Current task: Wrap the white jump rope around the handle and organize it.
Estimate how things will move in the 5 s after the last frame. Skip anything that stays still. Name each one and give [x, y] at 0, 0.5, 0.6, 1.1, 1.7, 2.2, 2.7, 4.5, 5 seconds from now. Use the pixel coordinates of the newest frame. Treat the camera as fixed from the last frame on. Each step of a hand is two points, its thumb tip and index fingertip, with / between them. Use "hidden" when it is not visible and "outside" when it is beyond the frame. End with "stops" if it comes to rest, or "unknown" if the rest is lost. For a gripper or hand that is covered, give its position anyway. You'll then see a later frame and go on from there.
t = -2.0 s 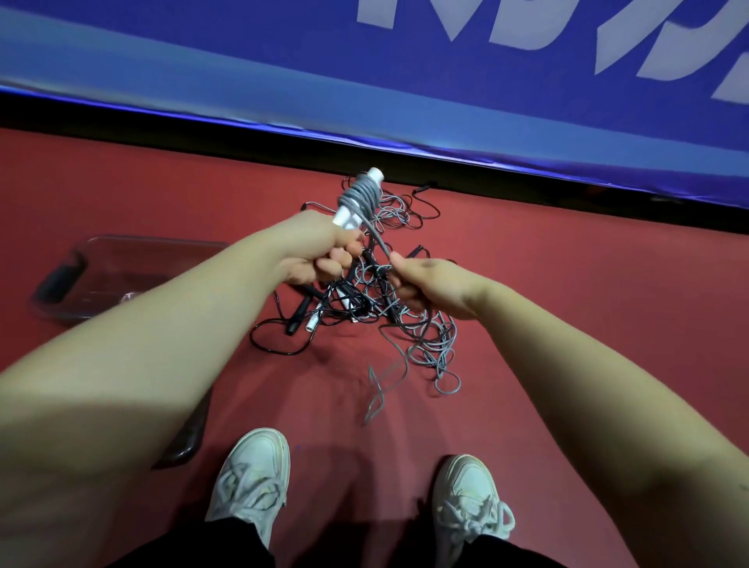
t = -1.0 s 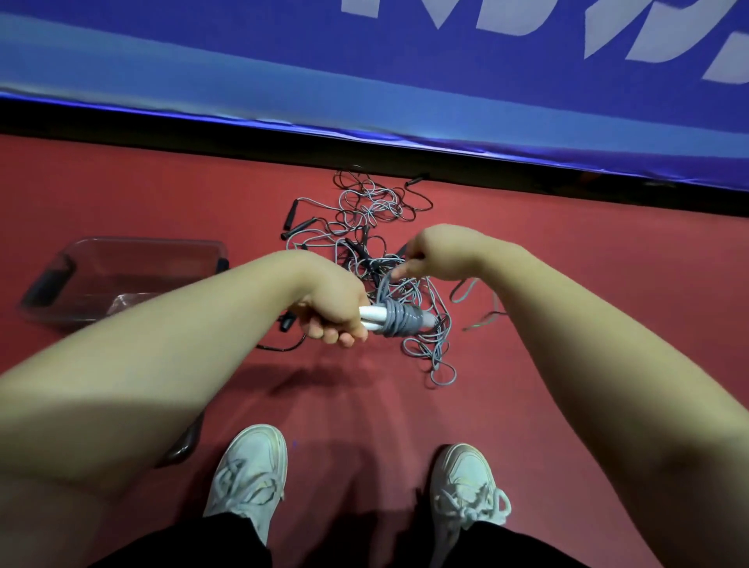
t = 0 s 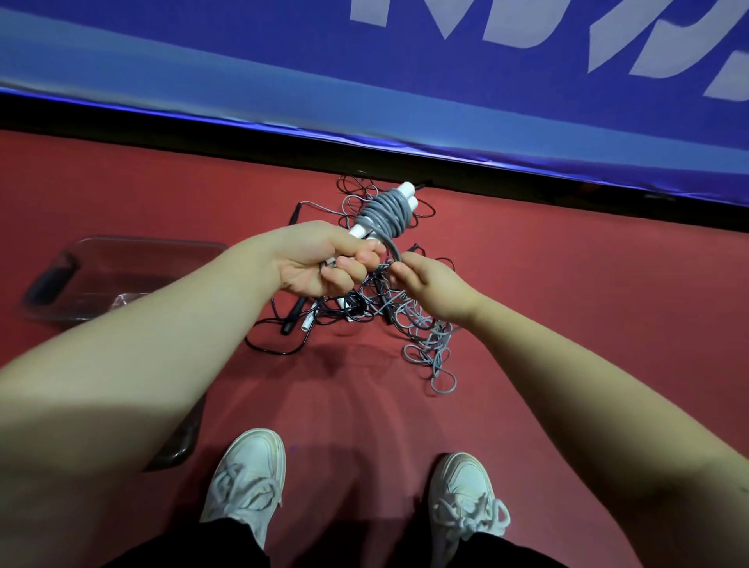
white-handled jump rope with gray cord: [383, 218] [374, 185] [387, 207] [403, 348] [375, 264] [375, 218] [372, 219] [381, 209] [425, 341]
right hand: [391, 265]/[398, 282] [399, 252]/[401, 280] [400, 260]/[407, 287] [389, 321]/[412, 323] [394, 262]/[399, 279] [383, 248]/[386, 262] [375, 244]/[385, 259] [389, 252]/[387, 278] [405, 332]/[411, 337]

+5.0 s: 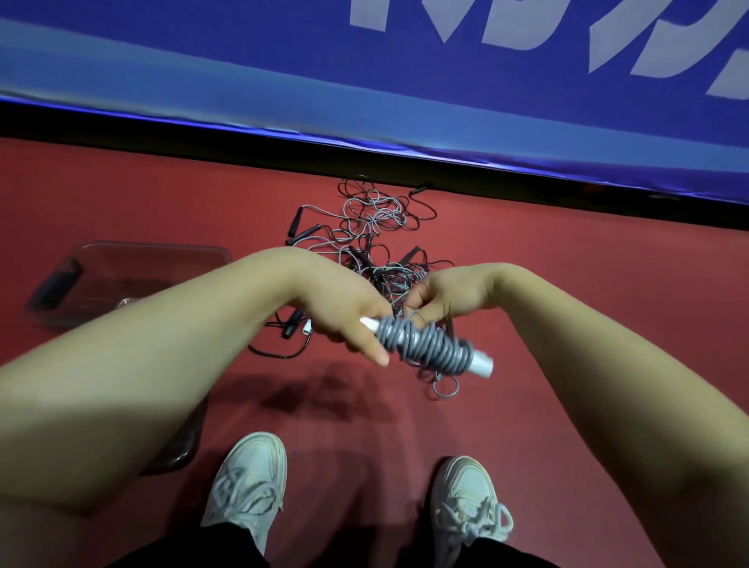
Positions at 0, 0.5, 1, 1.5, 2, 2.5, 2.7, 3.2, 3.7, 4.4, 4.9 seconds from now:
white-handled jump rope with gray cord: [424, 344] [375, 323] [364, 232] [358, 243] [360, 261] [373, 273] [368, 241] [360, 277] [380, 264] [389, 232] [369, 220]
left hand: [382, 365]/[362, 345] [358, 331]/[335, 307] [369, 290]/[375, 257] [360, 292]/[356, 244] [352, 293]/[363, 242] [358, 318]/[398, 271] [366, 289]/[382, 240] [338, 314]/[369, 264] [368, 311]/[411, 243] [417, 249]/[444, 183] [391, 237]/[408, 182]
right hand: [404, 335]/[410, 340] [372, 328]/[381, 315] [364, 238]/[364, 242] [366, 243]/[397, 261] [416, 233]/[423, 230] [403, 258]/[409, 267] [397, 250]/[390, 263] [405, 239]/[399, 241] [425, 185]/[444, 224] [441, 179]/[428, 184] [418, 213]/[416, 214]

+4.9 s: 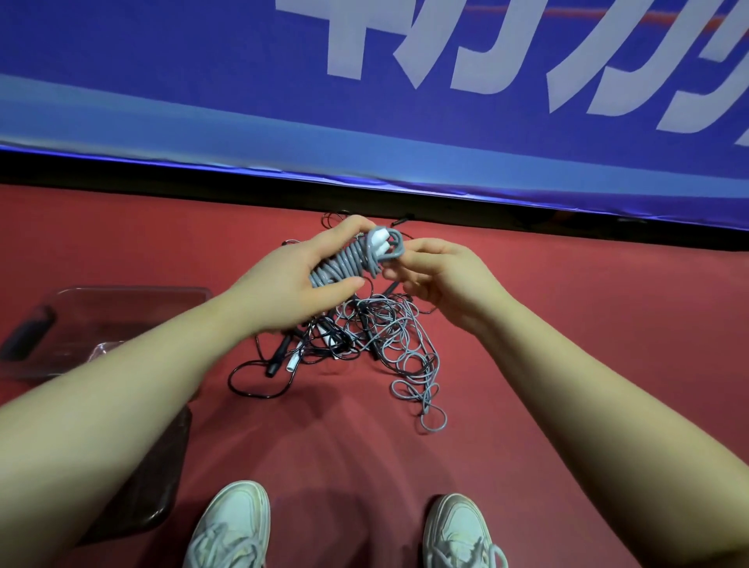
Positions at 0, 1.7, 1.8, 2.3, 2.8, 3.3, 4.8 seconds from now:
white-handled jump rope with gray cord: [344, 265] [321, 290] [320, 292] [329, 300] [339, 308] [337, 312] [382, 281]
left hand: [366, 280]/[379, 229] [349, 270]/[367, 233] [350, 273]/[369, 237] unknown
right hand: [391, 256]/[389, 257] [375, 246]/[371, 240] [373, 252]/[376, 248] unknown

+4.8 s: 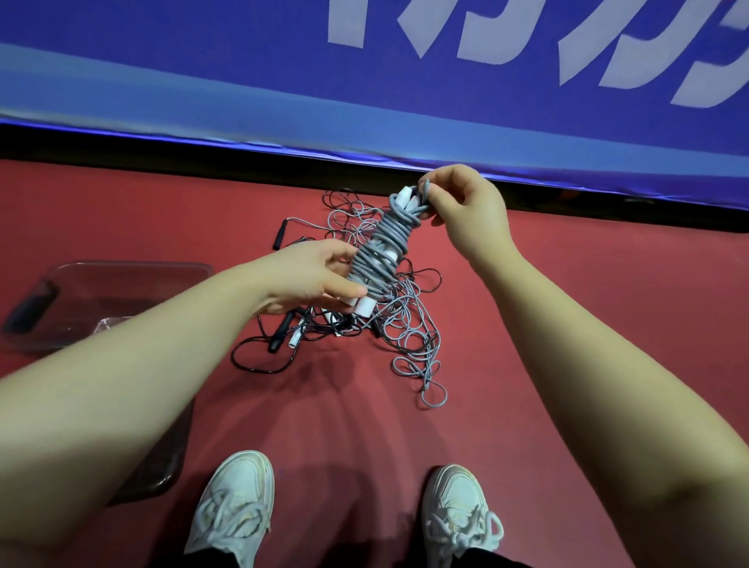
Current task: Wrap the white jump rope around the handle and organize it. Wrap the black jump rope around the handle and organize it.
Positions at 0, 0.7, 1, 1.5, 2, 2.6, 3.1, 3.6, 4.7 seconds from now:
white-handled jump rope with gray cord: [385, 249] [456, 217] [543, 246] [523, 363] [515, 386] stops
black jump rope with thick handles: [282, 333] [282, 333] [282, 333] [282, 333] [282, 333] [282, 333] [312, 276] [334, 142] [449, 214]
left hand: [365, 296]/[376, 270] [436, 267]/[447, 248] [523, 282]/[522, 272] [485, 342]/[471, 310] [449, 337]/[445, 320] [313, 336]/[307, 330] [308, 327]/[296, 302] [356, 230]/[334, 196] [393, 158]/[408, 152]
right hand: [430, 189]/[423, 188] [463, 203]/[454, 197] [517, 228]/[524, 232] [509, 368]/[517, 371] [509, 385]/[523, 384] [407, 324]/[407, 321] [341, 308]/[341, 316] [362, 107]/[364, 131] [367, 248]/[366, 269]

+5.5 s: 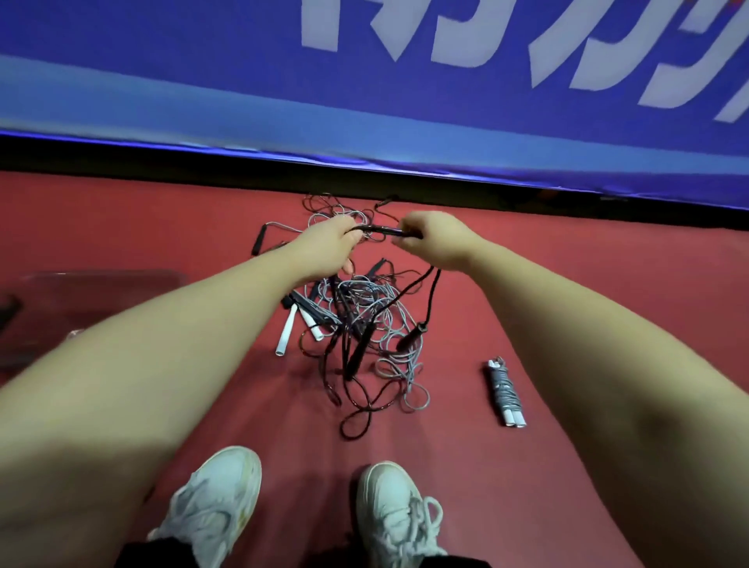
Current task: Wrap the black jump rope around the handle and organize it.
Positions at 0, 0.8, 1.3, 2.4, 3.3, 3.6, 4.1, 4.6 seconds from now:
black jump rope with thick handles: [363, 293] [353, 310] [363, 253] [363, 272] [353, 295] [359, 264] [329, 226] [265, 164]
left hand: [357, 230]/[355, 246] [331, 272]/[316, 231] [362, 236]/[353, 267] [360, 281]/[345, 290] [362, 327]/[349, 313] [362, 291]/[354, 286] [359, 232]/[341, 240] [297, 160]/[284, 175]
right hand: [393, 237]/[398, 238] [385, 266]/[392, 246] [374, 260]/[389, 245] [373, 282]/[386, 253] [373, 276]/[376, 276] [385, 198]/[377, 218] [401, 203]/[380, 215] [315, 279]/[327, 290]

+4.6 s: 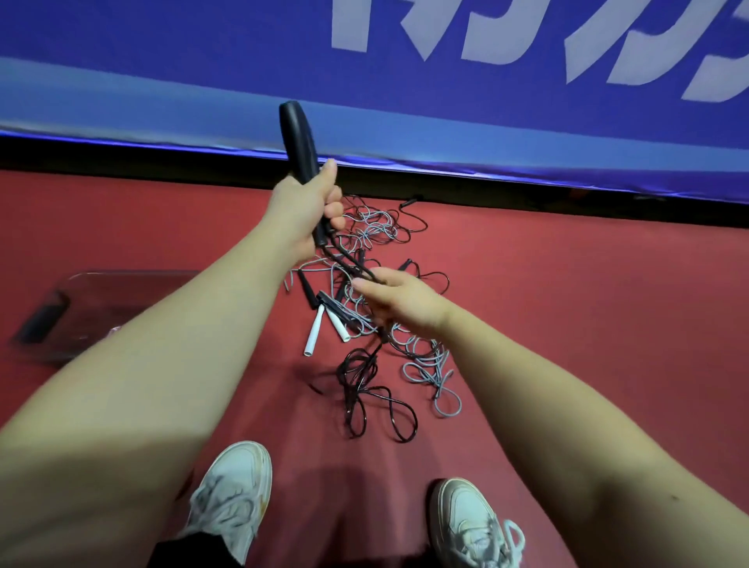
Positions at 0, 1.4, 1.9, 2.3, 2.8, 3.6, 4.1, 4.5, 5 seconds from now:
black jump rope with thick handles: [307, 170] [356, 268] [356, 288] [352, 302] [348, 310] [363, 307] [367, 302] [352, 293] [370, 278]
left hand: [337, 165]/[324, 181] [361, 316]/[348, 306] [374, 328]/[351, 317] [349, 336]/[343, 328] [359, 342]/[360, 344] [394, 339]/[381, 331] [389, 324]/[370, 315] [362, 322]/[353, 310] [382, 311]/[371, 305]
right hand: [351, 284]/[364, 295] [372, 270]/[359, 202] [371, 303]/[385, 257] [380, 315]/[362, 275] [381, 291]/[369, 268] [396, 295]/[385, 271] [386, 290]/[373, 265] [395, 294]/[409, 293] [399, 247]/[400, 273]

